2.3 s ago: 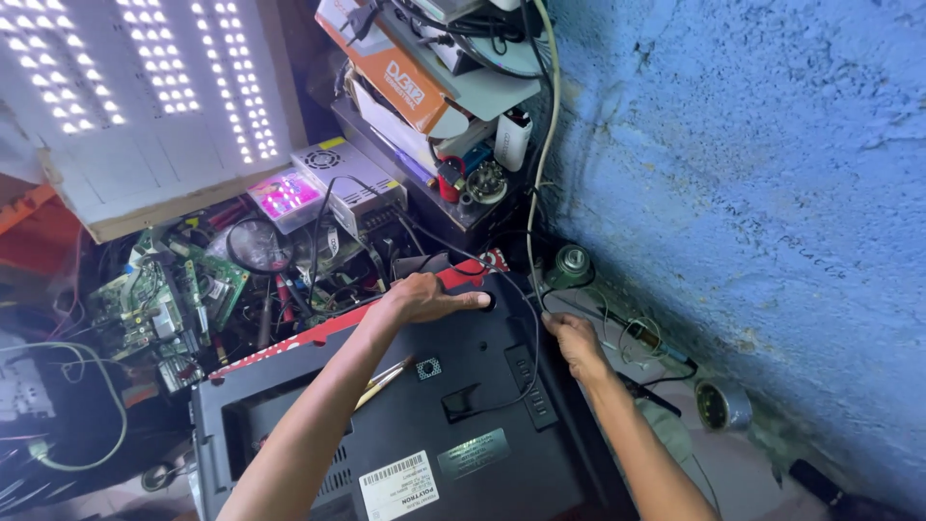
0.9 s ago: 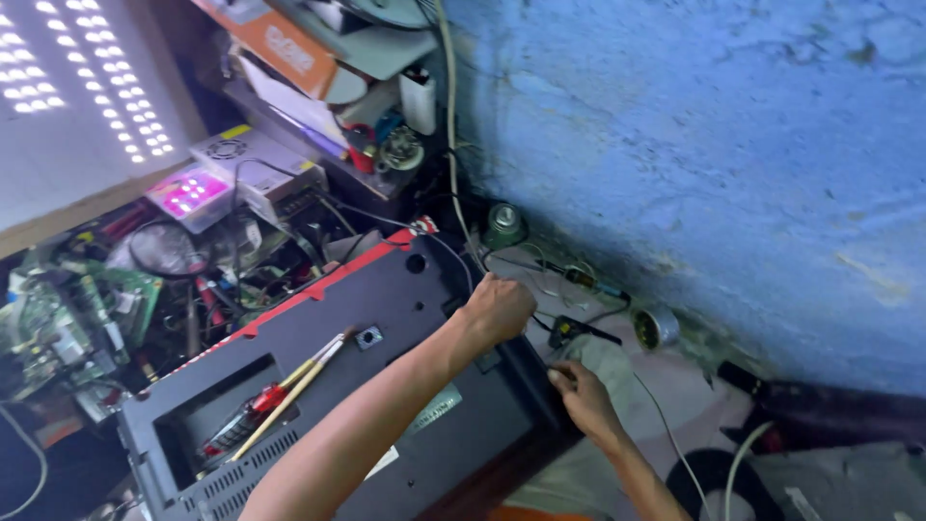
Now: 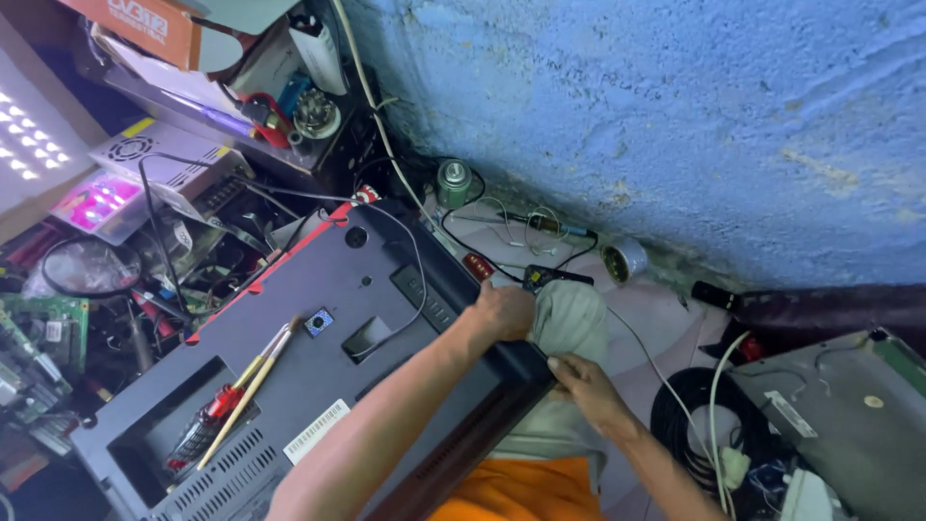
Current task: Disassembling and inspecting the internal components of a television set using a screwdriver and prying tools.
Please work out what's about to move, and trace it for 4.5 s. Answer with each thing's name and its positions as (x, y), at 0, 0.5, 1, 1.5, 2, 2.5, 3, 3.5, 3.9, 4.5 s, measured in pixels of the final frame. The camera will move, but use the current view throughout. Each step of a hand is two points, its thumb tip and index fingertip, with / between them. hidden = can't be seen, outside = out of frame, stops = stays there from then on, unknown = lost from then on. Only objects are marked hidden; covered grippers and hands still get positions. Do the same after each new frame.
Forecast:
black flat-screen television: (311, 391) (333, 391) (354, 388) (364, 368) (349, 368) (361, 366) (374, 362) (364, 380) (362, 386) (361, 378)
left hand: (525, 322)/(523, 319) (540, 333)/(539, 332) outside outside outside outside outside outside/(174, 514) (145, 513)/(166, 494) outside
right hand: (550, 359)/(536, 360) (562, 362)/(557, 380) (485, 458)/(492, 467) (467, 474)/(462, 465) outside outside outside (171, 501)/(190, 501) (140, 506)/(163, 502) (161, 485)/(180, 486)

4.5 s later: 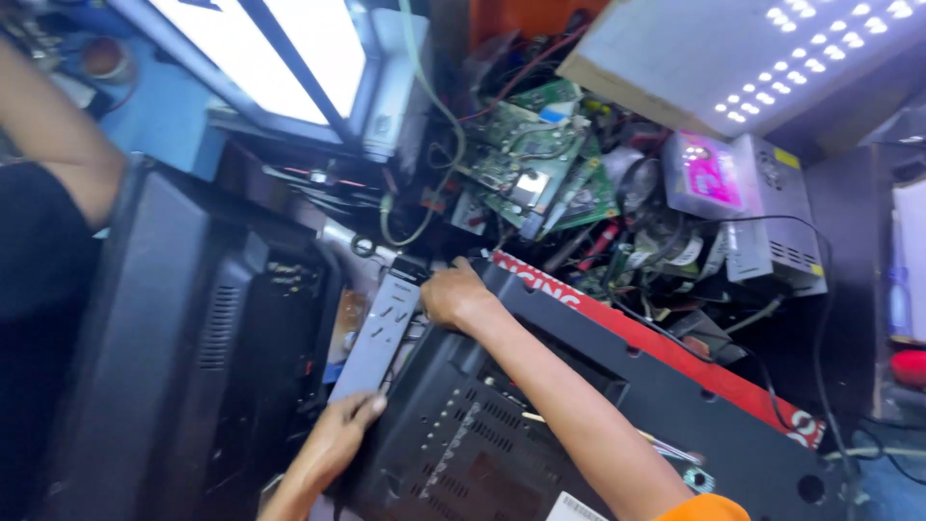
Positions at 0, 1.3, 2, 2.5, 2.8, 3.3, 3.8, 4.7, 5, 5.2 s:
wooden-handled paintbrush: (644, 441) (644, 441) (644, 441) (644, 441) (678, 454) (688, 463) (706, 442) (676, 450) (655, 470) (655, 470)
left hand: (382, 401)/(392, 405) (343, 495)/(317, 456) (603, 464)/(606, 404) (639, 443)/(619, 411) (674, 455)/(622, 426) (664, 469)/(624, 442) (680, 454)/(673, 445) (678, 465)/(674, 444) (659, 472)/(655, 444) (634, 518)/(648, 460)
right hand: (438, 306)/(438, 318) (374, 481)/(368, 458) outside (671, 487)/(694, 462) (711, 474)/(722, 452) (766, 482)/(752, 472) (823, 489)/(811, 473) (881, 513)/(821, 469) (840, 492)/(799, 462) (804, 469)/(786, 454)

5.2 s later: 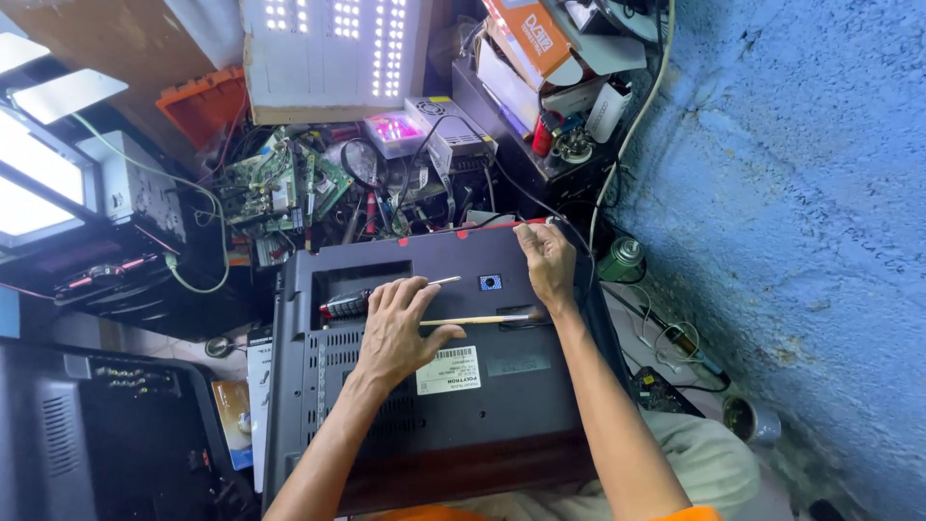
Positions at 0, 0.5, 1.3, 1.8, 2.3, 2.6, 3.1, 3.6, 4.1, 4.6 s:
red and black screwdriver: (373, 300) (373, 300) (373, 300) (373, 300) (373, 300) (373, 300) (373, 300) (370, 275) (402, 208) (424, 201)
left hand: (460, 331)/(439, 288) (460, 305)/(440, 272) (393, 291)/(370, 266) (335, 246)/(296, 216) (441, 218)/(439, 231) (421, 198)/(427, 214) (438, 221)/(434, 230) (439, 249)/(447, 246) (346, 148)/(357, 155) (414, 211)/(395, 182)
right hand: (518, 226)/(516, 230) (471, 248)/(483, 224) (475, 241)/(482, 227) (475, 215)/(491, 234) (468, 200)/(482, 221) (474, 198)/(472, 207) (471, 199)/(471, 208) (472, 201)/(474, 206) (453, 192)/(417, 216) (448, 206)/(455, 193)

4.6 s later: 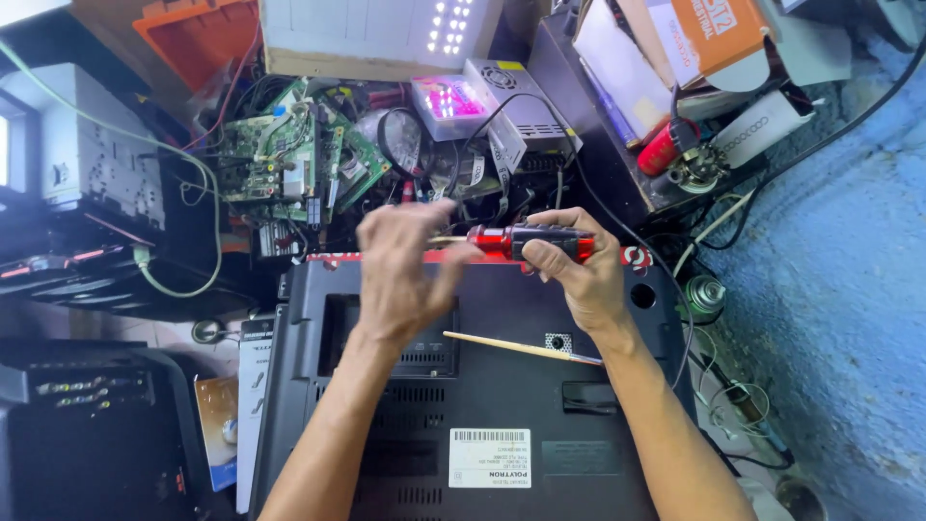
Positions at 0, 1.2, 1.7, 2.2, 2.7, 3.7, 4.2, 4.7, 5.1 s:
red and black screwdriver: (495, 240) (363, 205) (373, 213) (336, 203) (356, 205) (512, 293) (574, 361) (562, 381) (562, 381)
wooden-handled paintbrush: (527, 349) (490, 335) (463, 302) (505, 348) (513, 349) stops
round magnet holding screws: (696, 169) (696, 169) (696, 169) (696, 169) (696, 169) (696, 169) (696, 169) (696, 169) (711, 196)
left hand: (478, 250)/(455, 202) (376, 219)/(361, 194) (388, 226)/(374, 205) (355, 218)/(356, 209) (376, 217)/(380, 206) (507, 323)/(502, 305) (577, 379)/(552, 365) (689, 231)/(687, 213) (690, 184)/(697, 148)
right hand: (523, 245)/(533, 224) (470, 384)/(454, 359) (480, 327)/(451, 291) (452, 356)/(463, 341) (398, 407)/(402, 369) (556, 285)/(563, 294) (606, 363)/(613, 357) (696, 225)/(709, 213) (694, 195)/(713, 173)

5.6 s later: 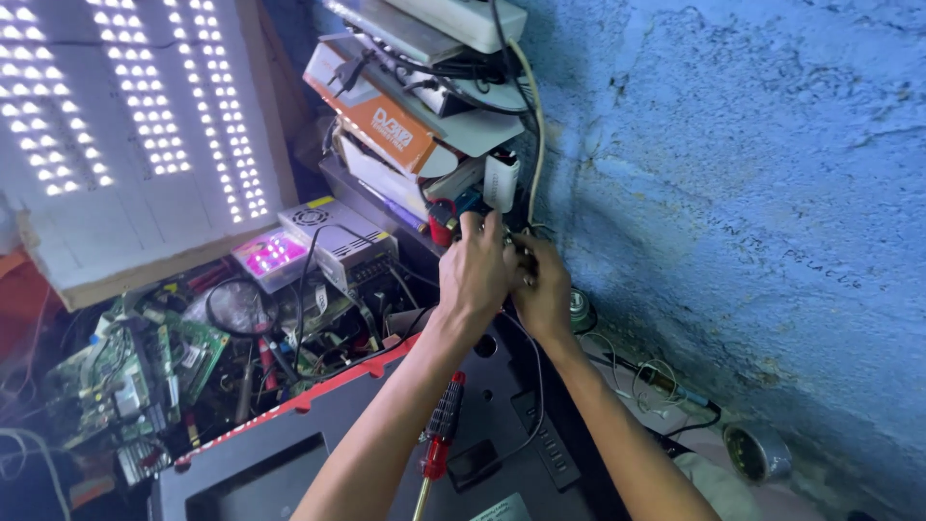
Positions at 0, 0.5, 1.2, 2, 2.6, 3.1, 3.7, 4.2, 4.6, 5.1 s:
red and black screwdriver: (435, 456) (435, 456) (435, 456) (435, 456) (434, 455) (236, 383) (205, 428) (176, 466) (172, 492) (160, 477)
round magnet holding screws: (517, 260) (333, 406) (328, 451) (341, 426) (334, 437) stops
left hand: (508, 251)/(495, 223) (350, 418)/(325, 382) (307, 428)/(319, 409) (331, 456)/(330, 449) (420, 482)/(404, 493) (272, 416)/(284, 399) (250, 423)/(256, 416) (225, 452)/(232, 440) (228, 475)/(228, 458) (219, 460)/(232, 449)
right hand: (513, 255)/(516, 234) (365, 408)/(346, 396) (361, 422)/(329, 418) (365, 441)/(358, 389) (356, 395)/(342, 378) (344, 417)/(334, 405) (345, 412)/(350, 408) (331, 423)/(326, 418) (355, 407)/(343, 409) (361, 405)/(349, 408)

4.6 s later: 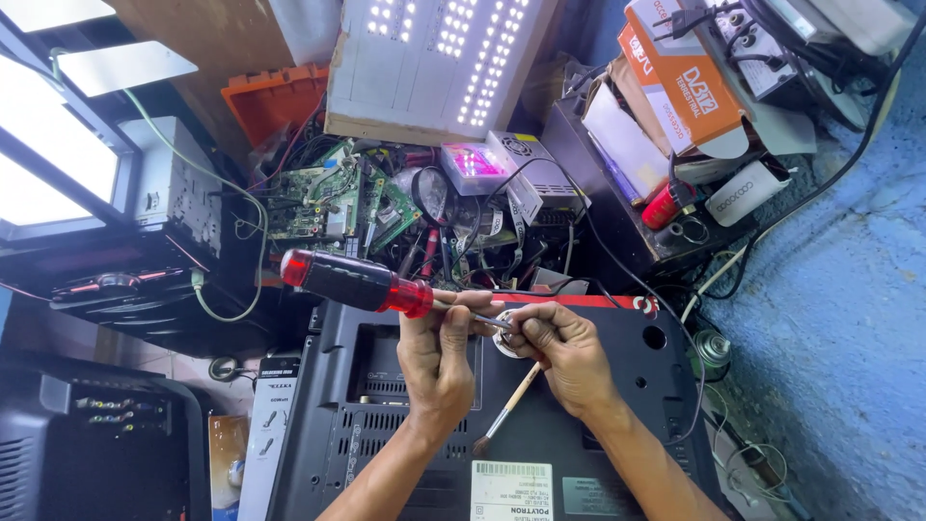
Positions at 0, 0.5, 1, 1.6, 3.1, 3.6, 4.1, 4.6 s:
red and black screwdriver: (409, 298) (400, 283) (424, 299) (433, 293) (421, 299) (382, 353) (383, 381) (392, 385)
left hand: (454, 309)/(455, 297) (448, 294)/(454, 292) (468, 308)/(475, 301) (473, 305)/(477, 298) (435, 325)/(433, 326) (401, 378)/(400, 368) (405, 398)/(399, 392) (408, 398)/(407, 396)
right hand: (525, 319)/(513, 315) (526, 320)/(511, 318) (524, 326)/(513, 317) (522, 322)/(511, 320) (442, 355)/(435, 350) (454, 402)/(415, 382) (447, 411)/(407, 394) (445, 414)/(406, 405)

